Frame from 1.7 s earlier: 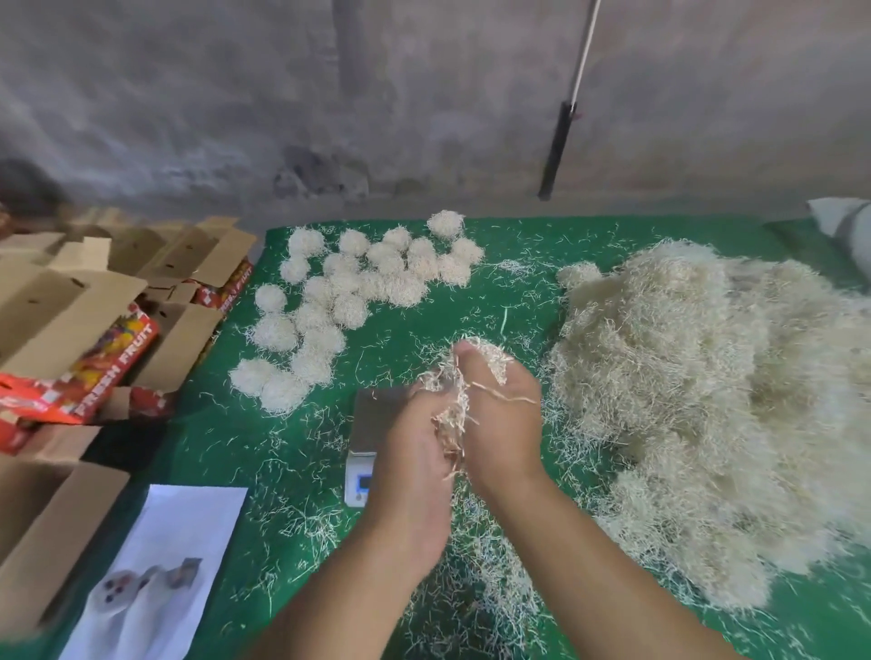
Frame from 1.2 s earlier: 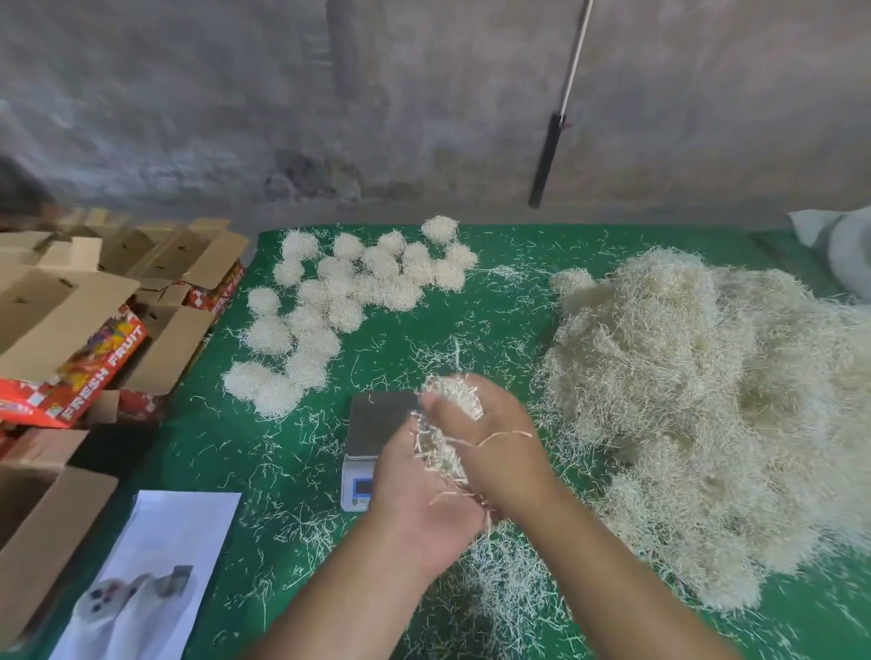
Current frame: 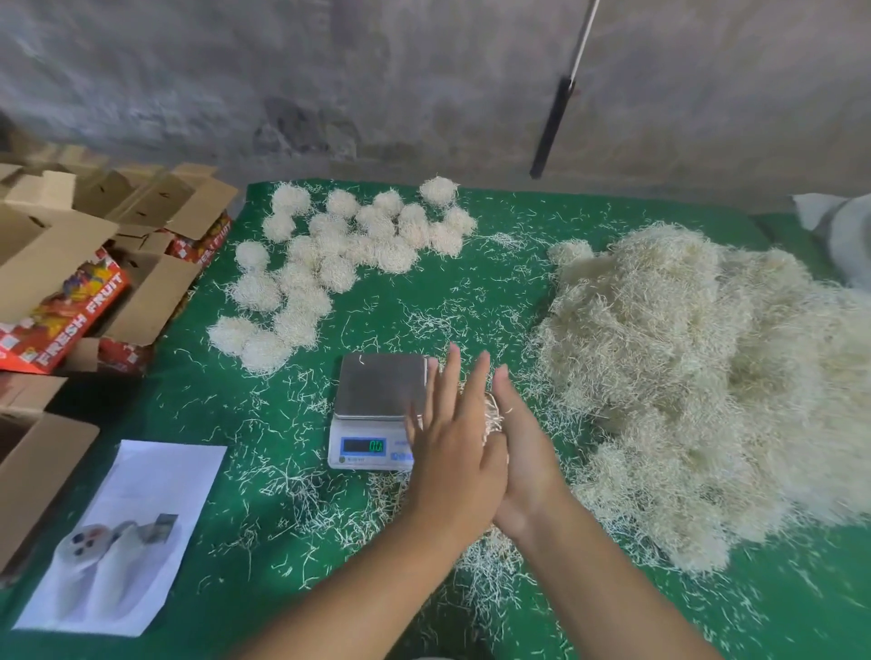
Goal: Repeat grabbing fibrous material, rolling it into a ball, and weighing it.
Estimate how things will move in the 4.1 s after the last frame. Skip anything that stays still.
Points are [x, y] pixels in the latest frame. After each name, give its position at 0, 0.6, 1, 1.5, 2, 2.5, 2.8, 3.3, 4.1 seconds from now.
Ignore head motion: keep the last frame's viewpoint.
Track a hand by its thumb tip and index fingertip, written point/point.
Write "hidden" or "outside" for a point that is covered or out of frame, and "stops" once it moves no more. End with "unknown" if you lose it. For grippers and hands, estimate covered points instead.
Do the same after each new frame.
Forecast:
ball of pale shredded fiber: [487, 419] [459, 468] [404, 434] [357, 352] [381, 366] [378, 373] [378, 373] [378, 373] [404, 391]
left hand: [487, 425]/[486, 349] [493, 475]/[453, 426] [421, 438]/[405, 418] [369, 354]/[342, 346] [378, 383]/[371, 343] [344, 387]/[332, 352] [337, 420]/[328, 387] [358, 407]/[347, 375] [399, 401]/[399, 366]
right hand: [501, 369]/[462, 374] [457, 404]/[438, 420] [461, 417]/[455, 415] [490, 491]/[484, 502] [473, 460]/[471, 466] [474, 446]/[465, 446] [467, 440]/[457, 440] [484, 446]/[474, 445] [499, 491]/[496, 498]

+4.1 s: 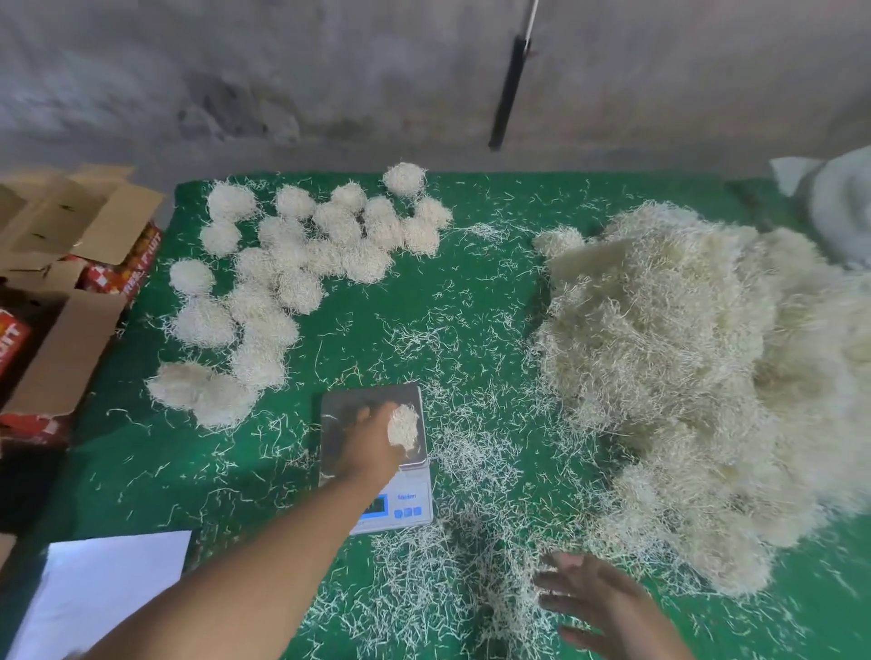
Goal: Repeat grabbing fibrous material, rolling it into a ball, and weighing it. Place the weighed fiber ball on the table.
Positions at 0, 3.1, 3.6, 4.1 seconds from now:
ball of pale shredded fiber: [400, 427] [336, 280] stops

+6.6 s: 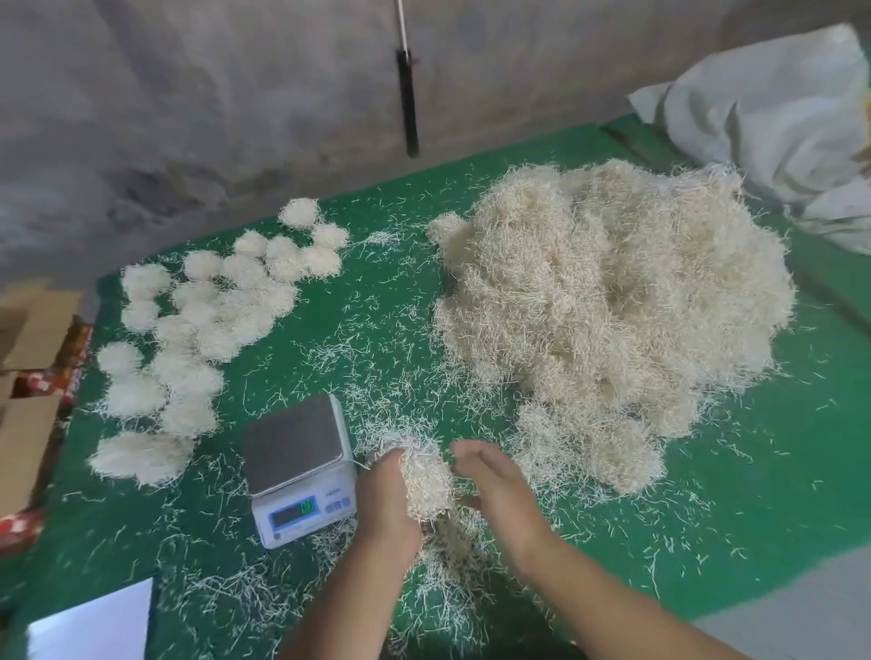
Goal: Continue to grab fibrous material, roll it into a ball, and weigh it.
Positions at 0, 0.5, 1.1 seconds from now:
ball of pale shredded fiber: [425, 483] [456, 449] [370, 564]
left hand: [409, 451]/[401, 452] [459, 453]/[442, 402] [347, 506]/[380, 505]
right hand: [452, 451]/[446, 442] [451, 418]/[414, 433] [338, 510]/[350, 540]

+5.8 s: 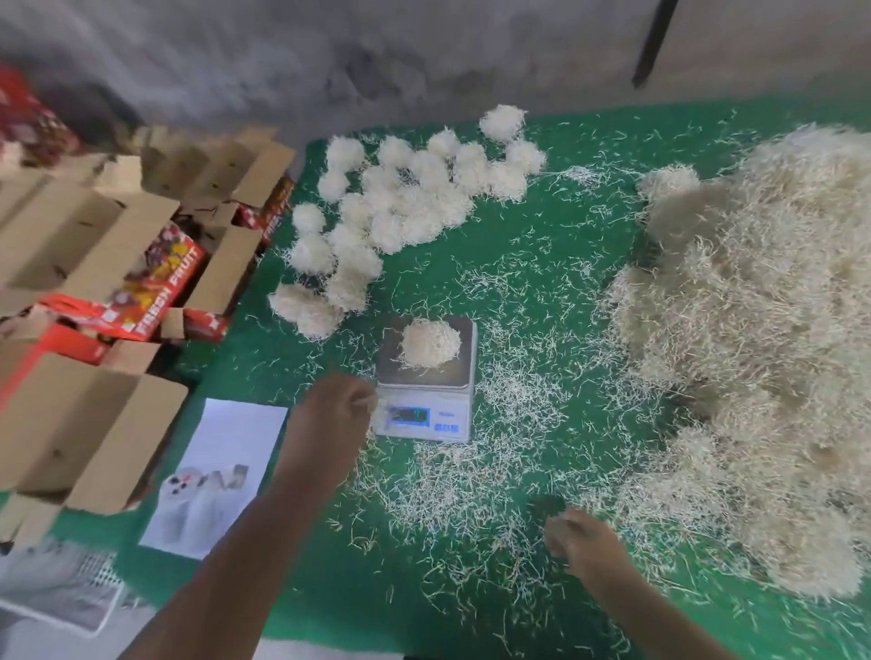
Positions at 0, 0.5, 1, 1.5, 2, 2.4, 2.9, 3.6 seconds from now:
ball of pale shredded fiber: [430, 343] [418, 327] [425, 334] [425, 327] [425, 327] [425, 327] [425, 327] [433, 338]
left hand: [362, 405]/[370, 406] [403, 314]/[413, 302] [417, 325]/[416, 299] [398, 344]/[431, 296] [380, 307]/[387, 285] [423, 339]/[417, 281] [435, 367]/[443, 288] [429, 351]/[435, 337]
right hand: [555, 535]/[558, 560] outside [558, 510]/[554, 527] [540, 467]/[533, 473] [560, 478]/[554, 479] [559, 487]/[554, 495] [569, 507]/[566, 516] [531, 456]/[534, 461]

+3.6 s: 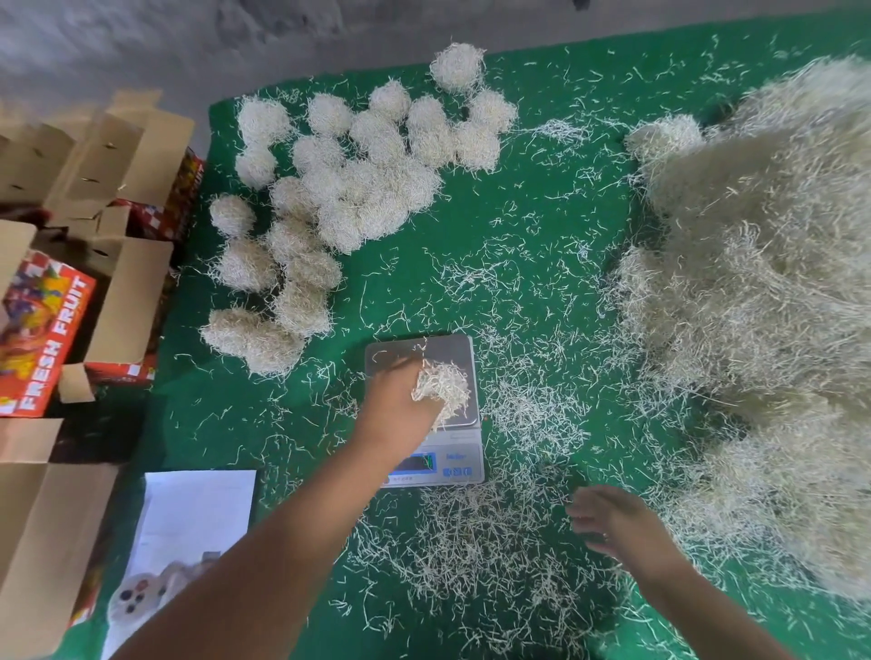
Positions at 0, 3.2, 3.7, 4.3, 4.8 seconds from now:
ball of pale shredded fiber: [440, 391] outside outside [416, 422] [413, 341]
right hand: [572, 507]/[572, 507] outside outside/[451, 594] [401, 426]/[423, 405] [398, 339]/[419, 327]

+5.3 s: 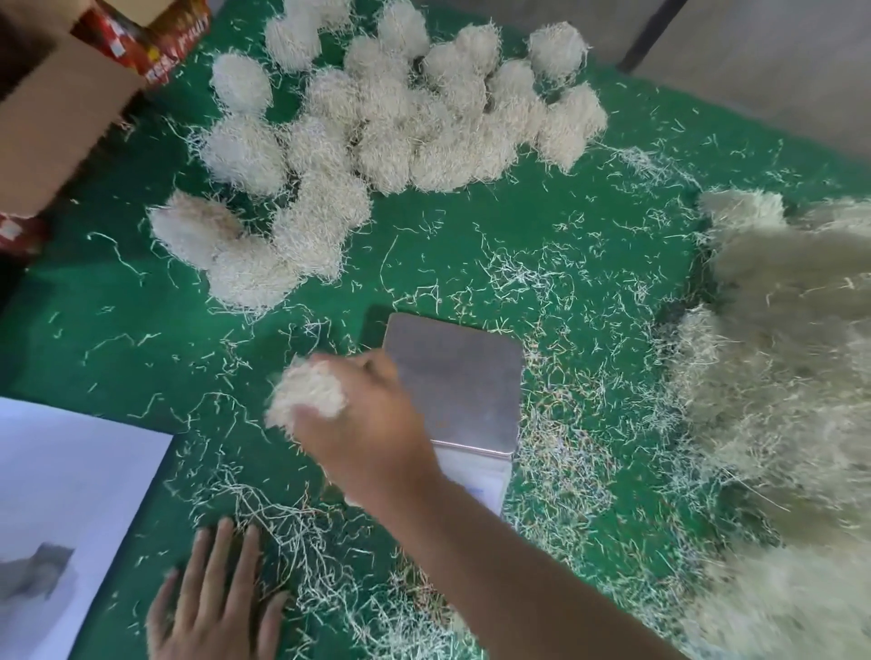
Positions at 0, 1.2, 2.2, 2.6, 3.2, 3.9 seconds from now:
ball of pale shredded fiber: [308, 395] [453, 372] [453, 372] [453, 372] [453, 372] hidden
right hand: [300, 405]/[318, 353] [500, 419]/[516, 353] [418, 531]/[421, 476] [431, 575]/[419, 549] [485, 413]/[490, 417] unknown

